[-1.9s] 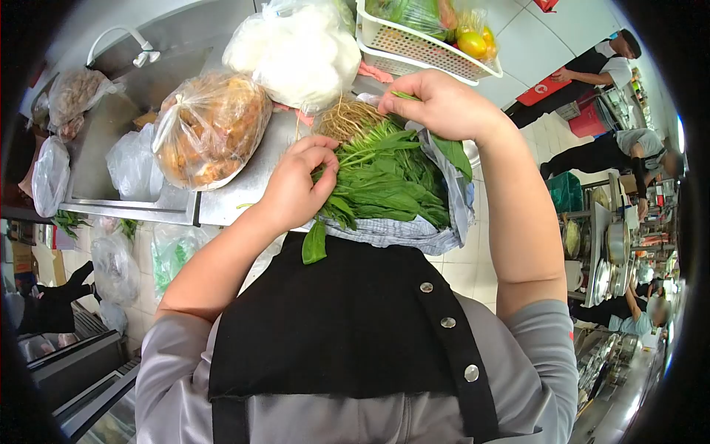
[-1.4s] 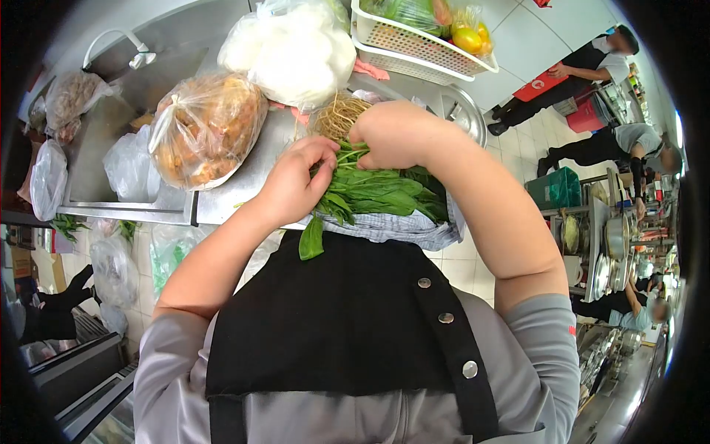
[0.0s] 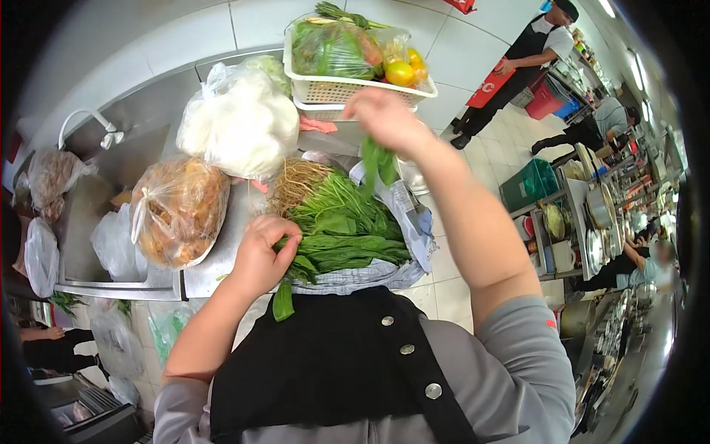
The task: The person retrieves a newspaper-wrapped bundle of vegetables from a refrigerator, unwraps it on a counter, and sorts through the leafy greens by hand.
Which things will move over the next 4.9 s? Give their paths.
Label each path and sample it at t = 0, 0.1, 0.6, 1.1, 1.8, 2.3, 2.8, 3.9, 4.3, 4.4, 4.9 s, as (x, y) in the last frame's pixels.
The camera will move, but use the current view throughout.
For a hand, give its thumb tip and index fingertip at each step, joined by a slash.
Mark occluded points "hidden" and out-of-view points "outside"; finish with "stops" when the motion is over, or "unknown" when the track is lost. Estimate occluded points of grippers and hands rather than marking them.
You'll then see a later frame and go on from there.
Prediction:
small bunch of green leaves: (377, 162) (404, 136) (366, 142) stops
small bunch of green leaves: hidden hidden hidden hidden hidden hidden hidden (359, 190) (354, 194) (353, 195) (347, 201)
left hand: (295, 239)/(293, 237) (296, 241)/(295, 239) (299, 247)/(297, 241) (309, 260)/(309, 256) (308, 275)/(307, 273) (306, 227)/(301, 221) (303, 226)/(302, 222) (305, 239)/(304, 232) stops
right hand: (353, 112)/(347, 119) (378, 97)/(375, 100) (349, 119)/(351, 113) (360, 212)/(361, 206) (364, 241)/(356, 224) (365, 211)/(352, 197) (324, 223)/(331, 216) (357, 200)/(359, 196) (327, 229)/(329, 221) (325, 232)/(328, 224) (340, 215)/(347, 212)

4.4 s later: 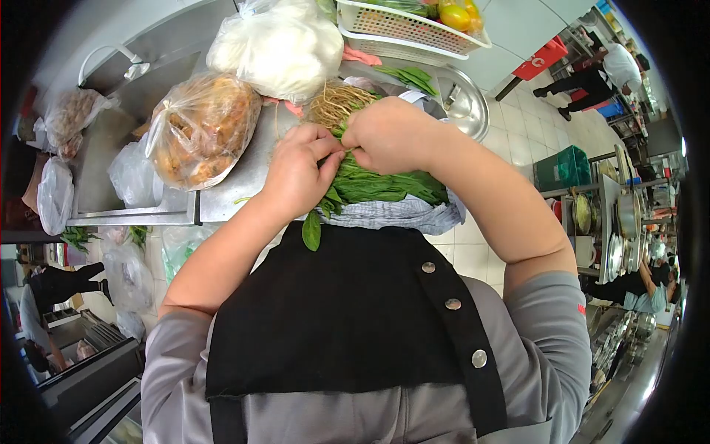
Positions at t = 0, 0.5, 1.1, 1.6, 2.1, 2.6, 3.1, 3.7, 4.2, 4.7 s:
small bunch of green leaves: (400, 119) (392, 124) (414, 113) (423, 107) (434, 100) (444, 93) (417, 76) (402, 75) stops
right hand: (362, 157)/(366, 150) (381, 139)/(390, 137) (405, 128)/(408, 123) (361, 152)/(366, 147) (353, 155)/(359, 150) (429, 28)/(429, 48) (418, 64)/(423, 60) (431, 73)/(426, 65) (402, 184)/(404, 174) (405, 193)/(411, 177)

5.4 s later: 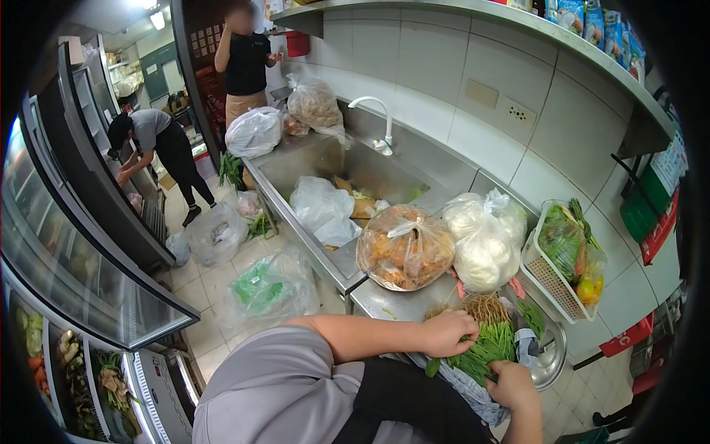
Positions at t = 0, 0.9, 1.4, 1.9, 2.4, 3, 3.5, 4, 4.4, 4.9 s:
left hand: (467, 346)/(469, 340) (477, 335)/(477, 325) (393, 192)/(397, 195) (435, 294)/(439, 289) (316, 136)/(314, 148) (536, 270)/(533, 273) (532, 291)/(524, 298) (526, 286)/(518, 295) (493, 242)/(493, 251) (458, 287)/(471, 285)
right hand: (484, 383)/(491, 373) (493, 376)/(497, 372) (573, 362)/(570, 368) (531, 366)/(529, 367) (629, 334)/(625, 346) (491, 303)/(508, 309) (471, 303)/(489, 310) (481, 310)/(503, 318) (535, 317)/(544, 325) (536, 363)/(538, 361)

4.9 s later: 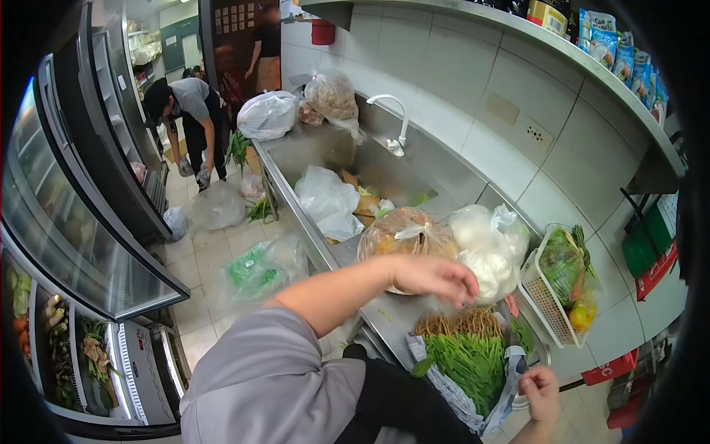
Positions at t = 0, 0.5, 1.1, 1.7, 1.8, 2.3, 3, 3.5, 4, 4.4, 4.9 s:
left hand: (461, 298)/(473, 297) (455, 370)/(462, 360) (448, 366)/(454, 360) (456, 352)/(461, 348) (460, 343)/(465, 338) (457, 339)/(457, 334) (449, 332)/(453, 329) (444, 340)/(453, 331) (441, 340)/(452, 331) (446, 337)/(453, 328) (449, 337)/(454, 329)
right hand: (524, 381)/(526, 380) (481, 391)/(485, 388) (507, 383)/(508, 379) (479, 370)/(484, 355) (484, 366)/(488, 353) (474, 381)/(481, 370) (468, 381)/(478, 370) (470, 368)/(475, 367) (469, 343)/(470, 340) (471, 329)/(472, 333) (477, 359)/(477, 358)

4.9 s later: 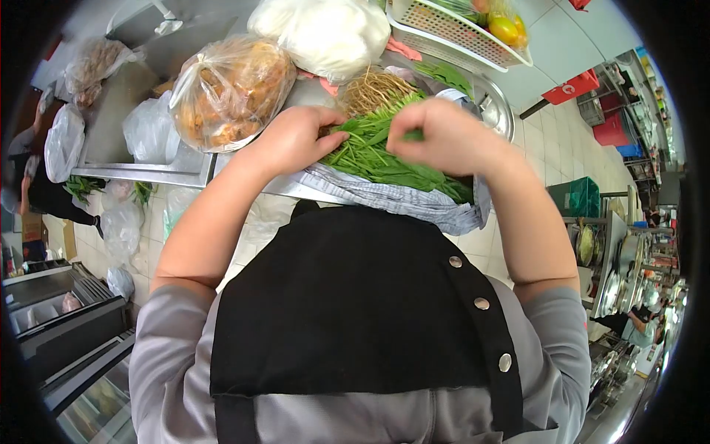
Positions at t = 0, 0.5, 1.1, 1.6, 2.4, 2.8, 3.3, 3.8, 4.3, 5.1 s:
small bunch of green leaves: (412, 135) (387, 135) (395, 135) (381, 132) (466, 82) (447, 77) stops
left hand: (340, 138)/(341, 125) (350, 140)/(352, 124) (351, 132)/(350, 121) (349, 133)/(350, 122) (353, 141)/(350, 130) (355, 151)/(354, 128) (360, 139)/(349, 130) (360, 162)/(354, 144) (348, 196)/(353, 187) (376, 155)/(374, 131)
right hand: (396, 143)/(397, 140) (379, 144)/(386, 138) (387, 146)/(390, 137) (379, 147)/(387, 142) (451, 54)/(453, 51) (434, 48)/(432, 35) (413, 186)/(420, 172) (413, 181)/(418, 167) (433, 160)/(440, 160) (436, 157)/(437, 145)

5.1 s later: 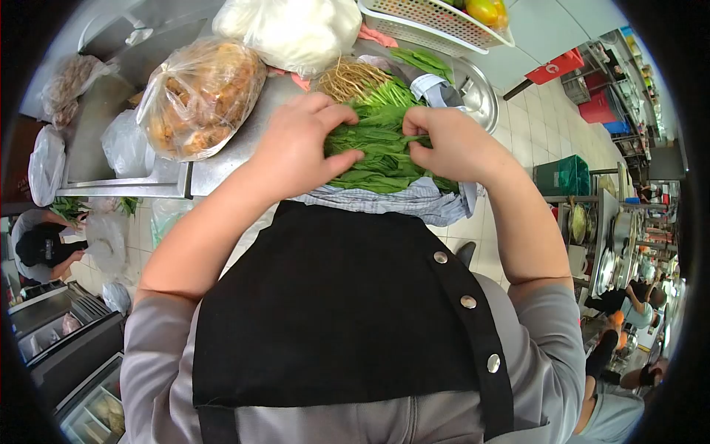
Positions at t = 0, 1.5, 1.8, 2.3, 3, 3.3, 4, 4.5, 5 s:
left hand: (351, 151)/(347, 126) (341, 137)/(342, 123) (342, 134)/(342, 120) (344, 135)/(343, 121) (349, 142)/(353, 128) (350, 142)/(353, 125) (349, 143)/(357, 128) (356, 145)/(360, 125) (365, 157)/(361, 145)
right hand: (416, 147)/(416, 135) (392, 134)/(392, 131) (389, 136)/(390, 135) (385, 138)/(382, 138) (379, 143)/(384, 142) (381, 140)/(384, 141) (371, 140)/(377, 135) (418, 137)/(426, 130) (430, 127)/(428, 119)

